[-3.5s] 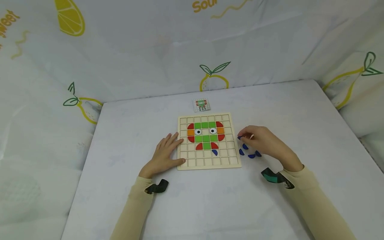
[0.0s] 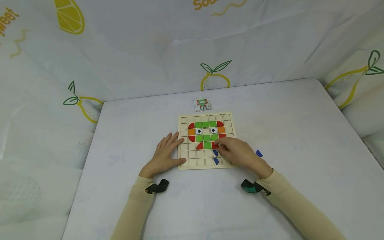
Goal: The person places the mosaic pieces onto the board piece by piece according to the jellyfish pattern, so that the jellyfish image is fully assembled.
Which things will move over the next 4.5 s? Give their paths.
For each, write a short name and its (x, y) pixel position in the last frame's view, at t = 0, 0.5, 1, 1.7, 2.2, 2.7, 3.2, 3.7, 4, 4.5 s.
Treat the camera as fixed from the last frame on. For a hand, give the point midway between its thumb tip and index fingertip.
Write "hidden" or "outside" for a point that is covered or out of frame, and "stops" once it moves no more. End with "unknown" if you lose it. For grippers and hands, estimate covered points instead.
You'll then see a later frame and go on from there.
blue semicircle mosaic piece: (259, 153) (259, 153) (259, 153) (259, 154) (259, 150) (242, 135) (223, 136) (208, 143) (206, 149) (207, 153)
right hand: (221, 148) (218, 146) (247, 137) (262, 157) (263, 153) (246, 136) (227, 137) (211, 144) (210, 150) (209, 155)

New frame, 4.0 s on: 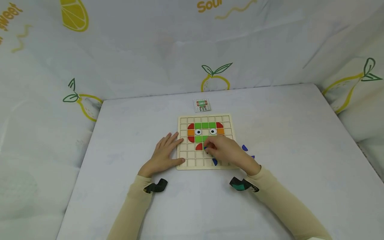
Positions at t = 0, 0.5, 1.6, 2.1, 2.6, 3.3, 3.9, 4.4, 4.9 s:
blue semicircle mosaic piece: (244, 148) (244, 148) hidden hidden (244, 147) (244, 146) (238, 139) (224, 142) (210, 153)
right hand: (209, 150) (209, 155) (217, 142) (235, 140) (248, 148) (247, 149) (242, 141) (226, 146) (214, 155)

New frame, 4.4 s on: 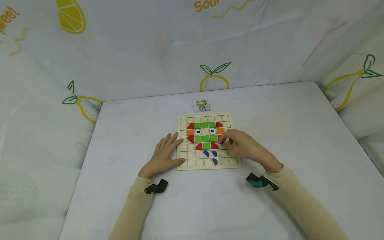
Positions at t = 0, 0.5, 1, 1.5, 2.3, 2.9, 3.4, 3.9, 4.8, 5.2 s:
blue semicircle mosaic piece: (223, 142) (210, 153) (207, 162) stops
blue semicircle mosaic piece: (251, 157) (251, 157) (251, 157) (251, 157) (251, 157) (251, 157) (251, 156) (249, 154) (229, 136) (214, 139)
right hand: (226, 146) (214, 155) (209, 161) (209, 161) (226, 148) (249, 149) (253, 159) (253, 156) (234, 137) (217, 139)

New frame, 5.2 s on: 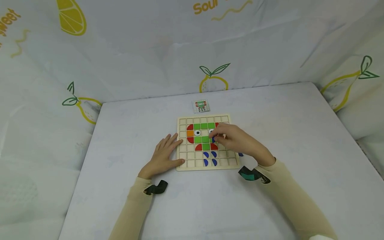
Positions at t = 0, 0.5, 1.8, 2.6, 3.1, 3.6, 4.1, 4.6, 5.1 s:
blue semicircle mosaic piece: (214, 139) (200, 149) (199, 155) stops
blue semicircle mosaic piece: (241, 155) (241, 155) (241, 155) (241, 155) (241, 155) (241, 155) (240, 153) (243, 149) (229, 142)
right hand: (217, 139) (203, 147) (203, 144) (222, 141) (234, 144) (245, 150) (245, 154) (247, 151) (234, 143)

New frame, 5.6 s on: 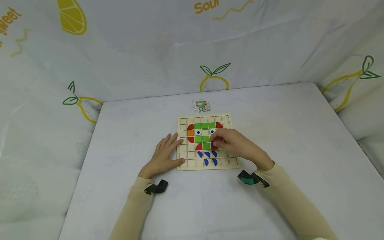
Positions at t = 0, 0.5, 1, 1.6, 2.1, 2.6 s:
blue semicircle mosaic piece: (212, 143) (201, 157) (199, 163) (198, 162) (199, 162) hidden
right hand: (216, 144) (205, 156) (202, 162) (202, 165) (200, 166) (201, 160)

